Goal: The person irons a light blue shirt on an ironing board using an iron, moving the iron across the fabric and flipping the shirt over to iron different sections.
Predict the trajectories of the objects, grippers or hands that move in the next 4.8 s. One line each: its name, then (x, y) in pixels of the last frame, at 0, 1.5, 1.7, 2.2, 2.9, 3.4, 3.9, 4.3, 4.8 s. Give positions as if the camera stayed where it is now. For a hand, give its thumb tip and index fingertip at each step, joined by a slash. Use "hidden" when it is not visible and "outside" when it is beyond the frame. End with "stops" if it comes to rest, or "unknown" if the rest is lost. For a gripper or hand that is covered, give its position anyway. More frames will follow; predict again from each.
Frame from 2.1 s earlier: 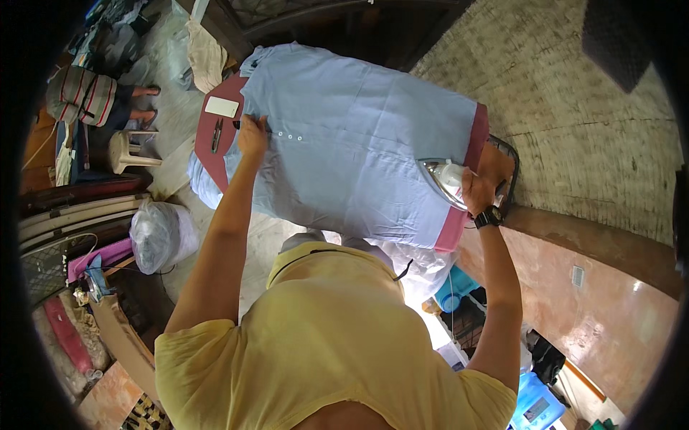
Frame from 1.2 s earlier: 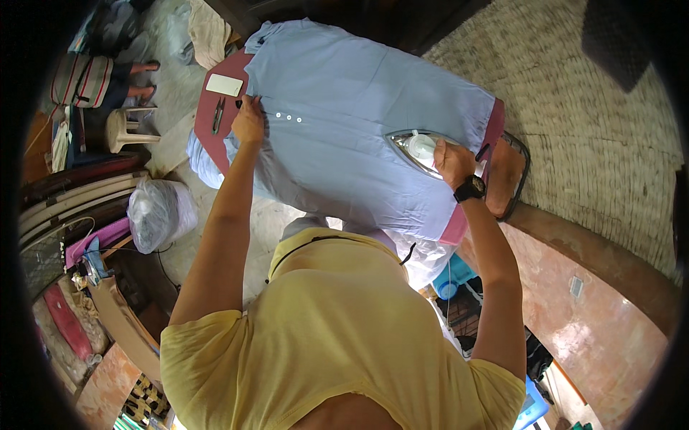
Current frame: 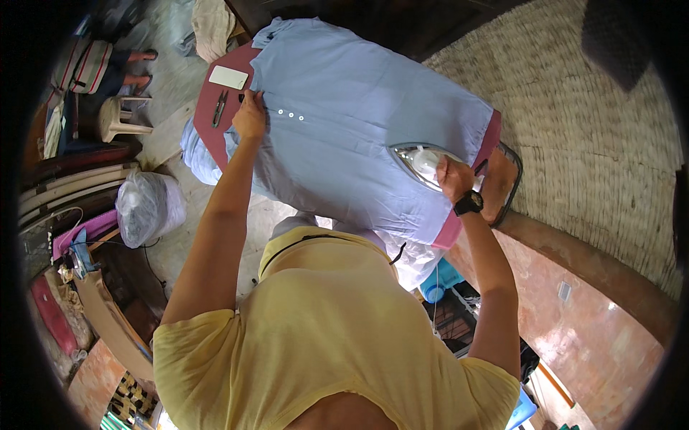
white steam iron: (428, 168) (346, 129) (340, 110) (289, 93) (295, 85) (275, 134) (262, 155) (255, 156) (256, 150)
left hand: (261, 92)/(253, 98) (268, 92)/(260, 97) (267, 91)/(260, 95) (255, 106)/(255, 98) (254, 112)/(254, 111) (254, 113)/(255, 108) stops
right hand: (440, 158)/(441, 164) (335, 136)/(356, 119) (327, 115)/(350, 104) (279, 102)/(302, 81) (284, 92)/(306, 72) (260, 129)/(289, 125) (249, 141)/(257, 158) (245, 140)/(250, 161) (246, 135)/(252, 155)

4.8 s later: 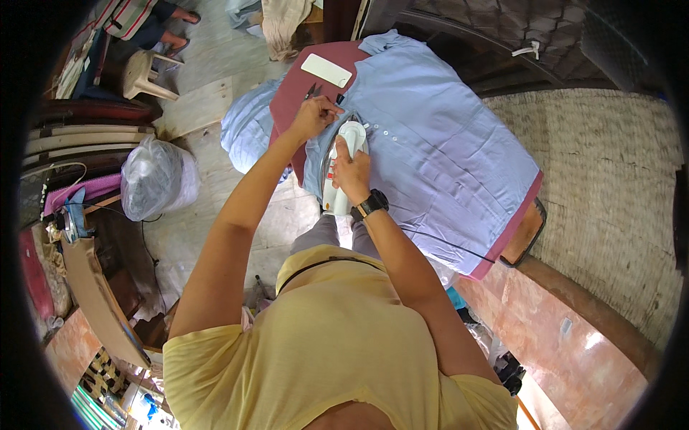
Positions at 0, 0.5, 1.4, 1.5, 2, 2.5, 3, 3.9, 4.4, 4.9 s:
white steam iron: (344, 159) (381, 168) (422, 178) (423, 177) (399, 183) (371, 177) (375, 185) (485, 197) (474, 182) (467, 184)
left hand: (332, 117)/(342, 111) (335, 118)/(341, 111) (359, 130)/(371, 119) (359, 129)/(369, 117) (355, 129)/(367, 114) (353, 131)/(373, 117) (354, 131)/(373, 117) (429, 190)/(446, 180) (440, 224)/(453, 203) (423, 193)/(424, 184)
right hand: (338, 141)/(336, 163) (372, 153)/(377, 164) (414, 177)/(426, 186) (414, 176)/(425, 184) (392, 175)/(398, 176) (365, 160)/(368, 175) (370, 169)/(370, 179) (501, 185)/(496, 201) (487, 172)/(481, 184) (477, 174)/(476, 187)

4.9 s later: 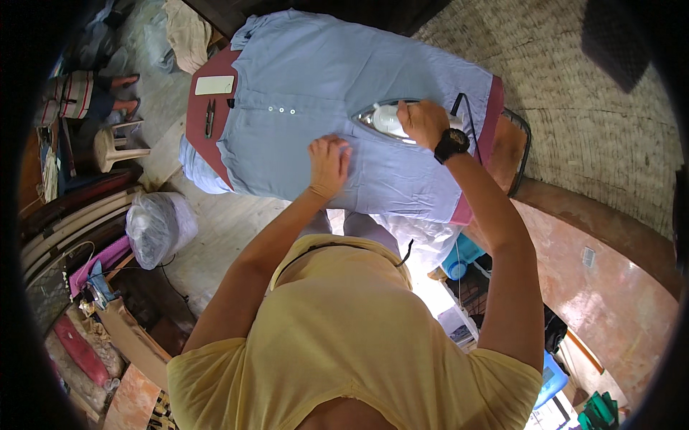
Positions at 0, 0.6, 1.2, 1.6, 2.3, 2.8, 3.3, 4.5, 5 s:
white steam iron: (394, 121) (388, 118) (464, 156) (452, 147) (418, 128) (407, 129) (382, 129) (338, 118) (337, 117)
left hand: (349, 151)/(345, 141) (254, 120)/(240, 114) (250, 110)/(241, 105) (252, 94)/(240, 100) (242, 100)/(234, 105) stops
right hand: (397, 107)/(410, 121) (373, 123)/(390, 113) (455, 163)/(470, 153) (447, 152)/(461, 143) (408, 141)/(424, 124) (398, 143)/(412, 126) (370, 145)/(388, 127) (313, 132)/(331, 118) (313, 127)/(339, 122)

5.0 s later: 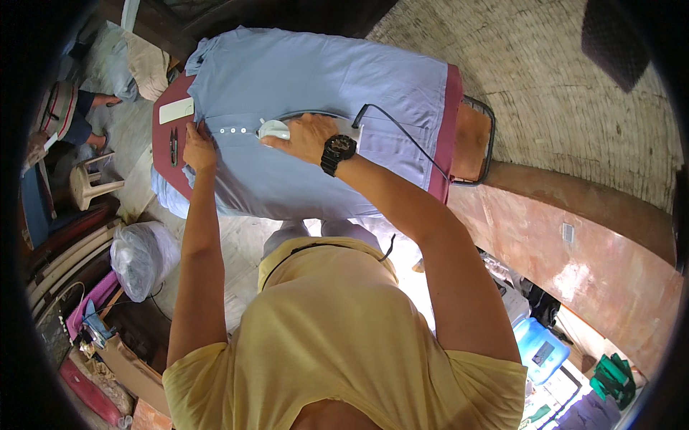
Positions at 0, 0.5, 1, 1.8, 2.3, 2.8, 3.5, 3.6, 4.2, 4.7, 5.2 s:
white steam iron: (293, 131) (353, 136) (273, 121) (258, 112) (258, 111) (337, 132) (358, 134) (393, 138) (377, 135) (373, 135) (359, 134)
right hand: (269, 145)/(295, 135) (341, 140)/(358, 131) (261, 136)/(283, 117) (247, 128)/(267, 104) (245, 128)/(264, 104) (325, 146)/(337, 129) (359, 124)/(366, 129) (391, 125)/(394, 132) (384, 125)/(389, 132) (375, 126)/(379, 132) (366, 124)/(370, 131)

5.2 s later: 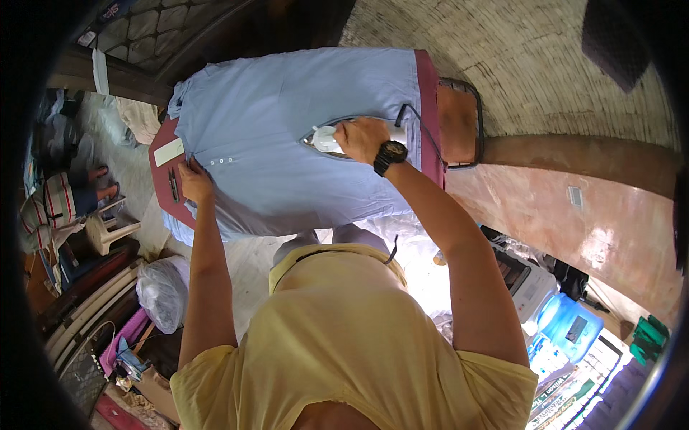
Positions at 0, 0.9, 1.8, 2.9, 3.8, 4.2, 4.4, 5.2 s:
white steam iron: (339, 139) (460, 129) (417, 138) (421, 138) (410, 138) (433, 129) (476, 136) (468, 135)
left hand: (193, 157)/(185, 163) (385, 128)/(393, 120) (199, 180)/(188, 181) (188, 161)/(183, 168) (188, 162)/(183, 169) (188, 164)/(179, 172) (233, 143)/(219, 139) (388, 130)/(398, 128)
right hand: (343, 128)/(350, 134) (464, 102)/(470, 112) (411, 151)/(419, 126) (416, 152)/(422, 129) (408, 152)/(413, 130) (426, 132)/(434, 121) (466, 111)/(473, 119) (424, 134)/(441, 129)

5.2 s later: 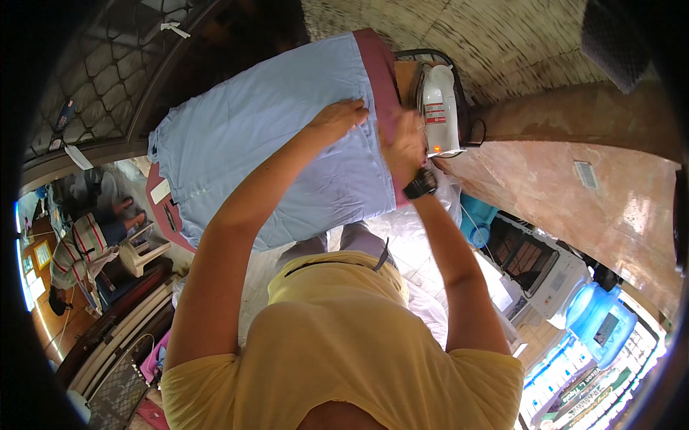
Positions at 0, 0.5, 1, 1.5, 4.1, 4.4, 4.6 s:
light blue buttoned shirt: (278, 145) (273, 154) (286, 146) (284, 149) hidden (195, 26) (186, 60)
left hand: (348, 126)/(358, 122) (349, 139)/(356, 122) (224, 261)/(216, 254) (231, 258)/(227, 252) unknown
right hand: (381, 123)/(401, 112) (380, 181)/(400, 176) (385, 213)/(389, 207) (412, 221)/(414, 216) unknown

